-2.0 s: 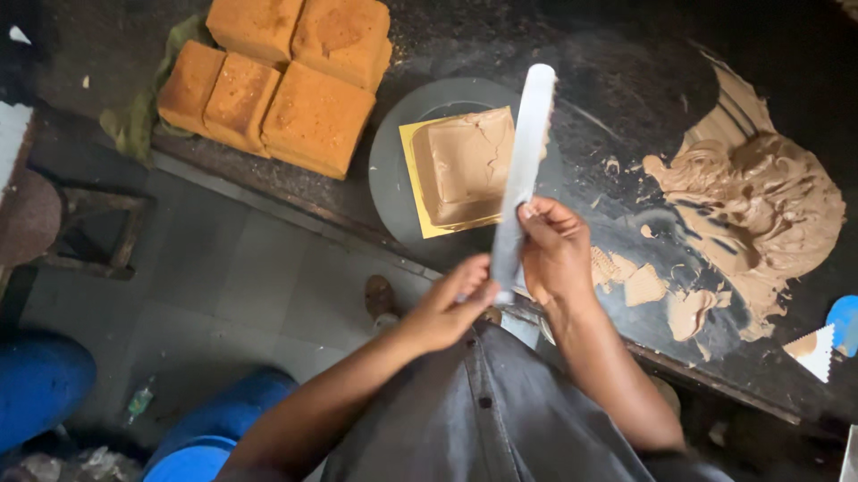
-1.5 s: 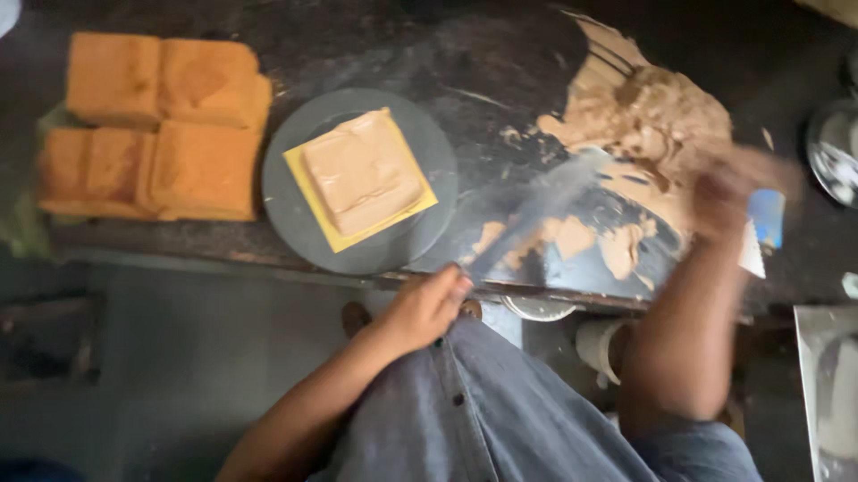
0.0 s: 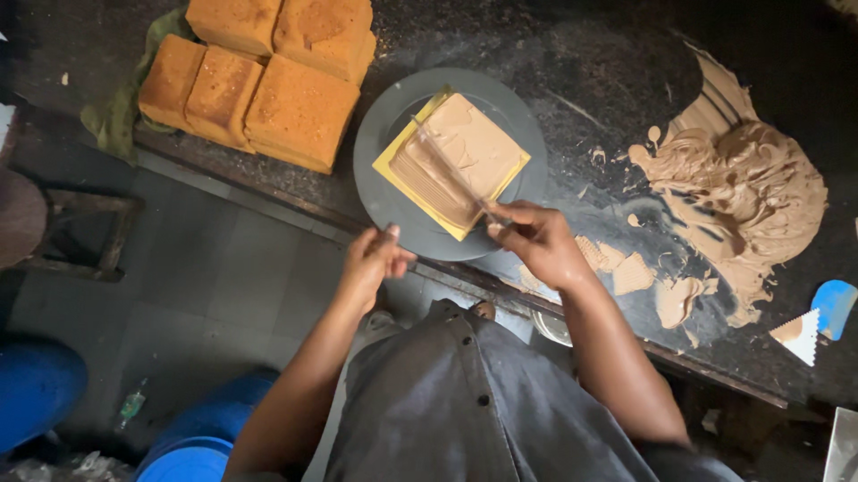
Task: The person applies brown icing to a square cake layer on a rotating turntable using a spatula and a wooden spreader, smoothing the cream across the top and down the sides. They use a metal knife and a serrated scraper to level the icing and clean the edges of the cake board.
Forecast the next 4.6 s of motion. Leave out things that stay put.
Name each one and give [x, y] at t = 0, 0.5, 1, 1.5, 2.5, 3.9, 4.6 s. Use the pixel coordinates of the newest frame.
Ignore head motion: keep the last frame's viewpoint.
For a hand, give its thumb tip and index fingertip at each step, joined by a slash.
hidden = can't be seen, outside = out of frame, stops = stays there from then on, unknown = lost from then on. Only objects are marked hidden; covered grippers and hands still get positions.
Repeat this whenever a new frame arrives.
long metal icing spatula: [459, 177] [606, 279] [563, 182] [525, 169] [567, 280] [503, 179] hidden
round grey turntable: [450, 163] [435, 158] [435, 158] [445, 164] [432, 159] [450, 165] [433, 160]
square iced cake on gold board: [454, 161] [438, 152] [438, 152] [445, 160] [437, 154] [452, 161] [436, 157]
left hand: [398, 235]/[401, 248] [530, 297]/[507, 300] [516, 261]/[505, 260] [394, 250]/[396, 249] [508, 308]/[500, 307] [416, 237]/[409, 234] [542, 323]/[513, 321]
right hand: [499, 228]/[494, 207] [707, 236]/[721, 223] [536, 239]/[552, 196] [536, 221]/[545, 202] [763, 255]/[756, 248] [520, 233]/[525, 218] [669, 256]/[671, 245]

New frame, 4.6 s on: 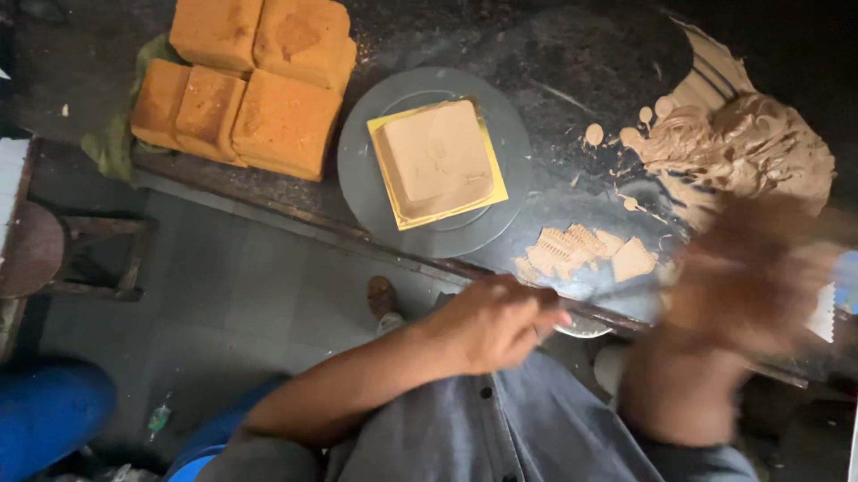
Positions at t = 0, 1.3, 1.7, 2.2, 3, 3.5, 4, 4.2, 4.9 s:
long metal icing spatula: hidden [500, 171] [513, 168] [578, 279] [556, 145] [510, 158] [430, 210] [481, 182] [547, 187]
round grey turntable: [434, 162] [453, 164] [445, 162] [445, 162] [446, 157] [442, 165] stops
square iced cake on gold board: [437, 159] [457, 158] [449, 157] [449, 157] [450, 153] [445, 161] [440, 155] stops
left hand: [552, 324]/[522, 322] [394, 253]/[396, 237] [483, 293]/[482, 263] [515, 301]/[517, 296] [400, 220]/[397, 215] [404, 234]/[402, 226] [443, 272]/[445, 266] [489, 278]/[495, 274] [488, 251]/[484, 249]
right hand: [684, 250]/[686, 238] [524, 228]/[530, 197] [504, 228]/[499, 218] [714, 243]/[706, 234] [563, 210]/[576, 184] [528, 210]/[533, 186] [485, 254]/[474, 231] [488, 233]/[483, 226] [642, 212]/[640, 192]

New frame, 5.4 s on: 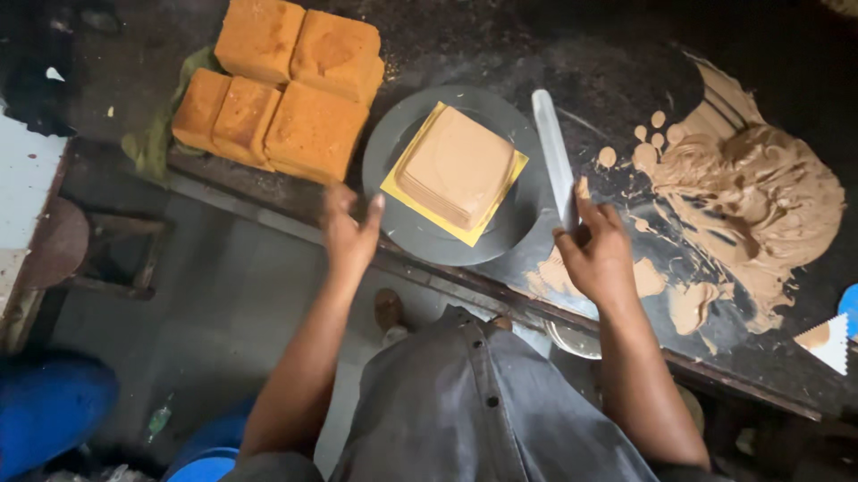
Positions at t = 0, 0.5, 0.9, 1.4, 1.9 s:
long metal icing spatula: [559, 170] [522, 172] [496, 186] [530, 193] [614, 260]
left hand: [385, 205]/[361, 191] [423, 253]/[415, 243] [426, 253]/[418, 246] [500, 295]/[509, 292] [527, 303]/[516, 309]
right hand: [555, 230]/[572, 201] [539, 223]/[546, 203] [515, 238]/[521, 220] [513, 253]/[514, 248] [737, 272]/[740, 261]

